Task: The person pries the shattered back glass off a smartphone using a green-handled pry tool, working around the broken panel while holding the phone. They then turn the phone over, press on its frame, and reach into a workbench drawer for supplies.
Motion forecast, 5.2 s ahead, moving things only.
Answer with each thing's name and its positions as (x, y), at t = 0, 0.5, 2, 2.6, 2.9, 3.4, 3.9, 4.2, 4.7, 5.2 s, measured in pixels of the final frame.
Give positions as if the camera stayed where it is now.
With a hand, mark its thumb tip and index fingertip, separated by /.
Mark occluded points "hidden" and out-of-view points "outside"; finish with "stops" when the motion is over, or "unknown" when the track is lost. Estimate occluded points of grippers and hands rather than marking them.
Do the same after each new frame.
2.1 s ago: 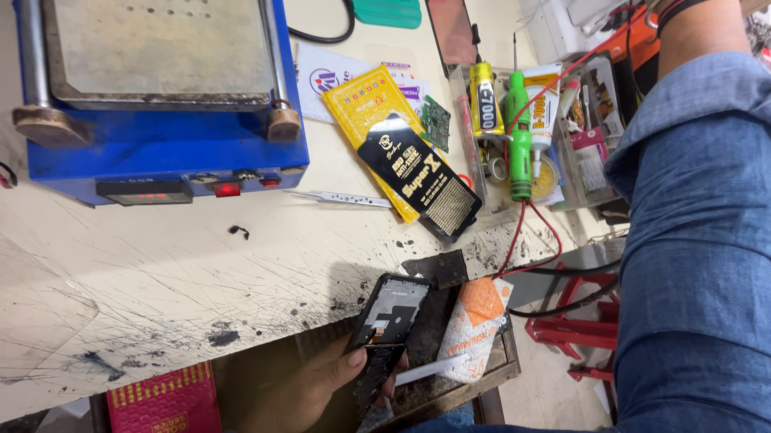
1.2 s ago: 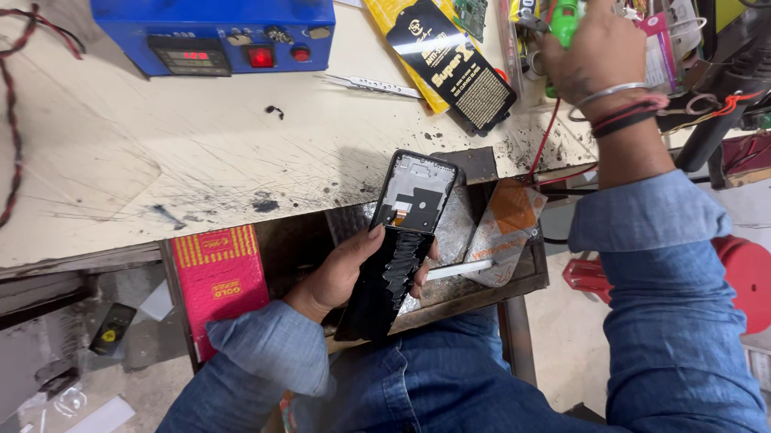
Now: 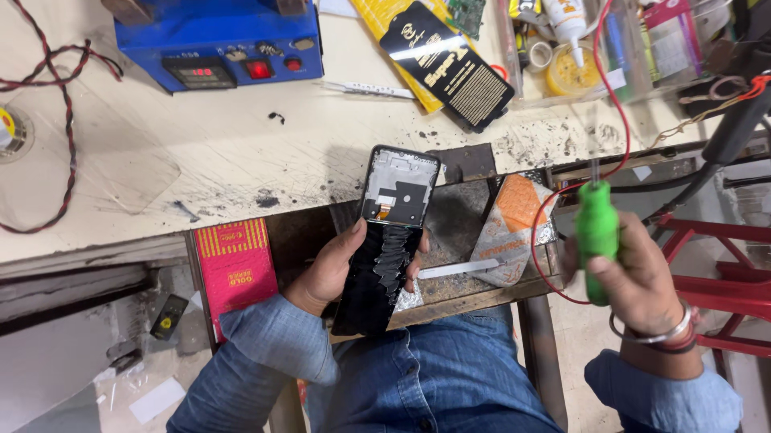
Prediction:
black smartphone with loose shattered panel: (388, 238) (388, 242) (390, 245) (394, 252) (397, 258) (397, 261) (401, 263) stops
green-handled corded pry tool: (598, 231) (514, 238) (502, 233) (521, 222) (525, 221) (525, 220) (522, 217) (517, 215) (509, 210) (505, 206)
left hand: (358, 216)/(416, 220) (350, 219)/(420, 231) (362, 230)/(420, 235) (368, 236)/(421, 246) (371, 239)/(422, 255) (375, 241)/(423, 263) (382, 242)/(426, 268) (383, 241)/(427, 275) (388, 241)/(432, 269) (389, 242)/(429, 278)
right hand: (589, 262)/(582, 215) (499, 249)/(501, 213) (483, 232)/(494, 216) (499, 224)/(515, 204) (504, 226)/(521, 206) (504, 223)/(519, 200) (503, 221)/(516, 200) (498, 218)/(508, 196) (490, 215)/(501, 194) (485, 211)/(497, 190)

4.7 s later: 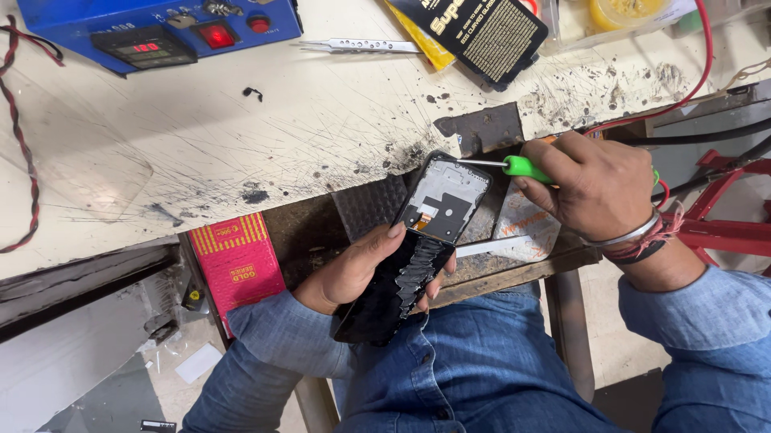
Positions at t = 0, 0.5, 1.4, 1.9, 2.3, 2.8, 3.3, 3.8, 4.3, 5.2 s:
black smartphone with loose shattered panel: (416, 245) (417, 248) (415, 245) (416, 251) (424, 277) (459, 325) (441, 261) (426, 215) (408, 228) (372, 253)
green-handled corded pry tool: (537, 171) (532, 167) (544, 175) (534, 168) (530, 180) (531, 221) (587, 201) (572, 217) (563, 231) (568, 242)
left hand: (398, 220)/(449, 246) (400, 220)/(447, 256) (396, 217)/(445, 255) (399, 224)/(444, 261) (423, 239)/(455, 282) (388, 259)/(469, 286) (270, 310)/(350, 237) (410, 249)/(415, 227) (392, 257)/(393, 213) (365, 287)/(364, 237)
right hand: (514, 177)/(528, 152) (509, 173)/(522, 148) (520, 181)/(528, 152) (511, 180)/(524, 151) (505, 223)/(501, 175) (515, 261)/(503, 242) (550, 230)/(556, 205) (526, 230)/(544, 209) (525, 256)/(537, 221) (537, 252)/(539, 215)

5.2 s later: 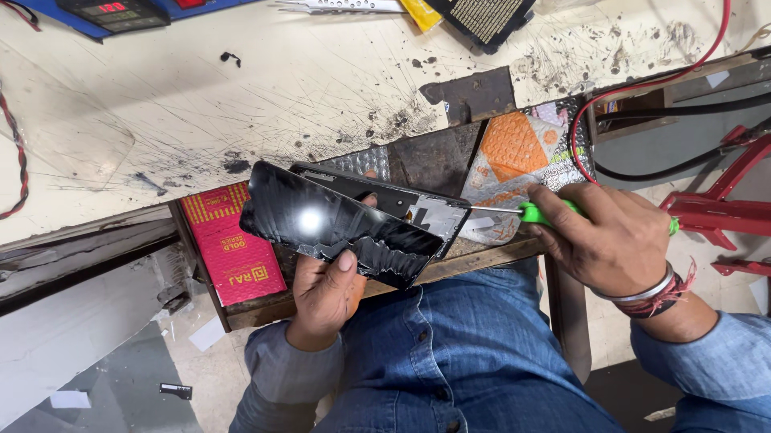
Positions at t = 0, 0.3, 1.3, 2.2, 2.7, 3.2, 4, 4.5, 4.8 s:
black smartphone with loose shattered panel: (358, 224) (354, 227) (356, 237) (363, 246) (367, 248) (366, 249) (376, 251) (381, 257) (382, 258)
green-handled corded pry tool: (561, 215) (559, 212) (536, 211) (514, 210) (504, 211) (494, 210) (482, 206) stops
left hand: (350, 257)/(350, 208) (351, 260)/(353, 212) (355, 272)/(361, 219) (359, 282)/(370, 241) (368, 283)/(386, 238) (371, 284)/(385, 241) (378, 287)/(398, 244) (387, 291)/(407, 253) (388, 291)/(407, 256)
right hand: (529, 226)/(531, 187) (526, 225)/(528, 188) (507, 224)/(502, 191) (488, 229)/(481, 193) (476, 229)/(469, 193) (463, 228)/(461, 193) (452, 225)/(447, 188) (450, 220)/(446, 183) (449, 218)/(446, 184)

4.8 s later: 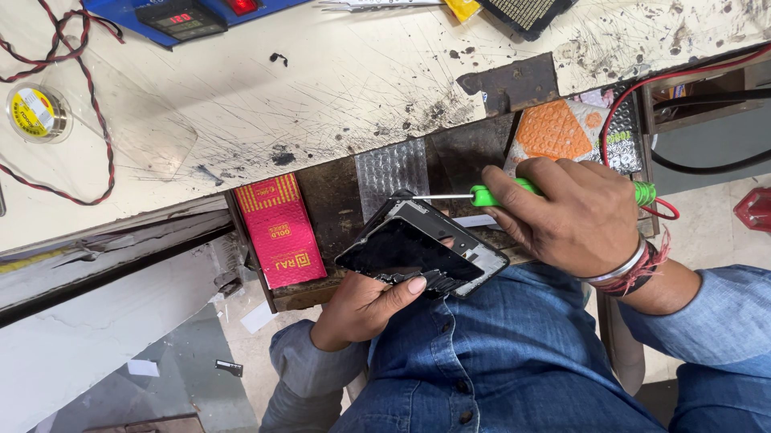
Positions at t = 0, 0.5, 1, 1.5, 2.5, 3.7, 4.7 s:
black smartphone with loose shattered panel: (419, 248) (413, 249) (414, 257) (433, 296) (448, 304) (473, 271) (489, 232)
green-handled corded pry tool: (522, 192) (528, 201) (537, 196) (577, 216) (588, 220) (527, 207) (591, 204)
left hand: (425, 281)/(444, 247) (418, 283)/(438, 251) (415, 297)/(430, 275) (409, 344)/(398, 330) (419, 352)/(426, 332) (444, 325)/(438, 305) (409, 288)/(394, 209)
right hand: (488, 210)/(486, 175) (498, 221)/(493, 182) (503, 215)/(498, 178) (541, 217)/(528, 198) (565, 208)/(532, 205) (504, 249)/(491, 208) (577, 211)/(562, 178)

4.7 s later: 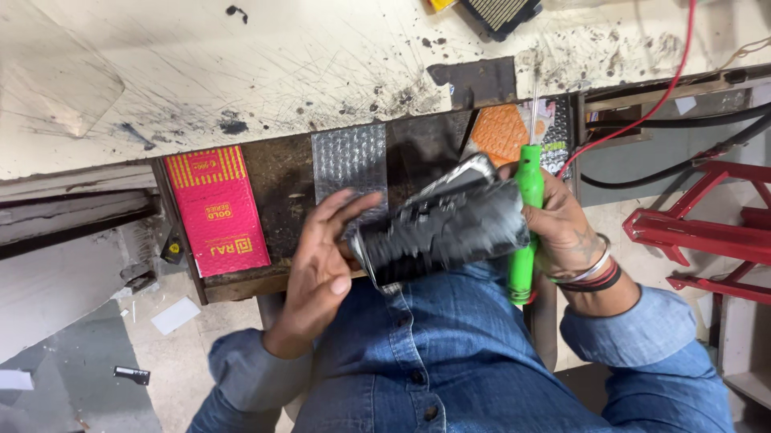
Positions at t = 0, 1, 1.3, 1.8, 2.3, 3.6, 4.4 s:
black smartphone with loose shattered panel: (440, 224) (383, 171) (385, 175) (386, 174) (389, 174) (361, 176) (338, 184)
green-handled corded pry tool: (529, 204) (502, 220) (486, 213) (483, 219) (485, 215) (501, 232) (489, 233)
left hand: (361, 274)/(349, 193) (399, 214)/(365, 166) (394, 206)/(363, 163) (387, 205)/(289, 142) (376, 195)/(380, 179) (345, 208)/(353, 179) (337, 220)/(353, 206)
right hand: (516, 210)/(505, 179) (452, 230)/(488, 185) (444, 221)/(470, 181) (447, 233)/(459, 193) (449, 232)/(463, 193) (481, 241)/(486, 211) (472, 235)/(477, 208)

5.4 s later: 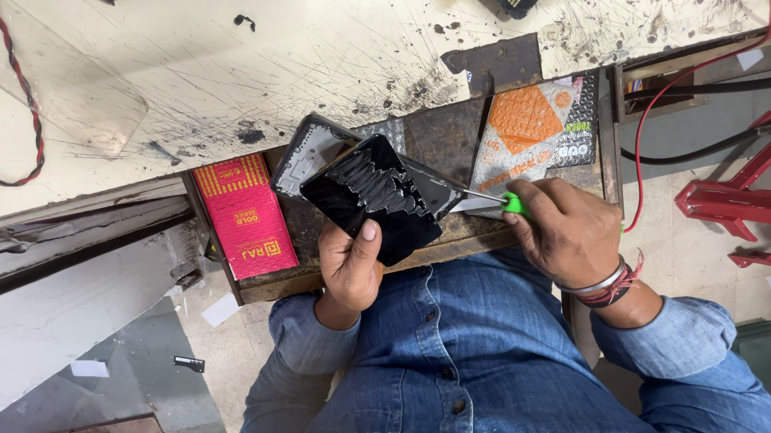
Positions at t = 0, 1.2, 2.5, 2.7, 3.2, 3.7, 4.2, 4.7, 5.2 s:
black smartphone with loose shattered panel: (371, 189) (381, 202) (397, 208) (401, 207) (403, 206) (409, 204) (406, 205) (414, 211) (416, 221)
green-handled corded pry tool: (526, 208) (519, 199) (507, 197) (506, 196) (502, 193) (502, 188) (503, 182) (517, 178) (550, 169)
left hand: (372, 226)/(379, 203) (379, 239)/(388, 247) (394, 250)/(407, 238) (399, 248)/(407, 232) (407, 251)/(419, 238) (418, 251)/(424, 242) (414, 255)/(416, 244) (415, 260)/(416, 246) (401, 270)/(402, 255)
right hand: (505, 212)/(512, 185) (496, 206)/(500, 177) (481, 205)/(488, 172) (482, 205)/(487, 171) (478, 202)/(483, 168) (477, 198)/(481, 161) (481, 190)/(486, 156) (493, 188)/(501, 152) (513, 179)/(517, 144)

